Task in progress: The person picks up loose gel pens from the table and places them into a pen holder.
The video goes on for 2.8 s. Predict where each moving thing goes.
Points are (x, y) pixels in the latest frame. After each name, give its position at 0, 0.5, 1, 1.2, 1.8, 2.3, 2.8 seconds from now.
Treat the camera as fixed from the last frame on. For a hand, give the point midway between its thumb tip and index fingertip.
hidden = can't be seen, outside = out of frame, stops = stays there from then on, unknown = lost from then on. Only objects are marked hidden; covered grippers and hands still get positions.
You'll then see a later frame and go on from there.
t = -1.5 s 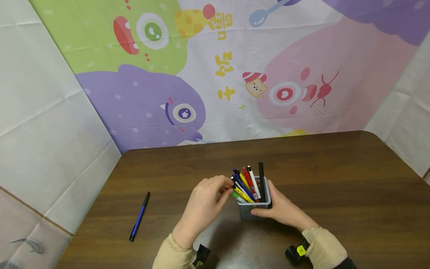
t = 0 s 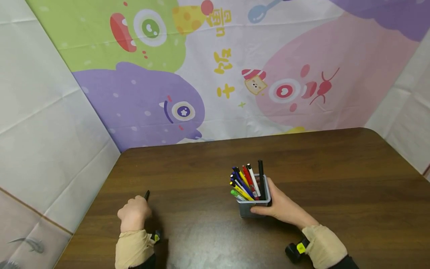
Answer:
blue gel pen with black grip: (140, 212) (143, 210) (144, 204) (144, 201) (142, 180) (175, 165) (215, 172)

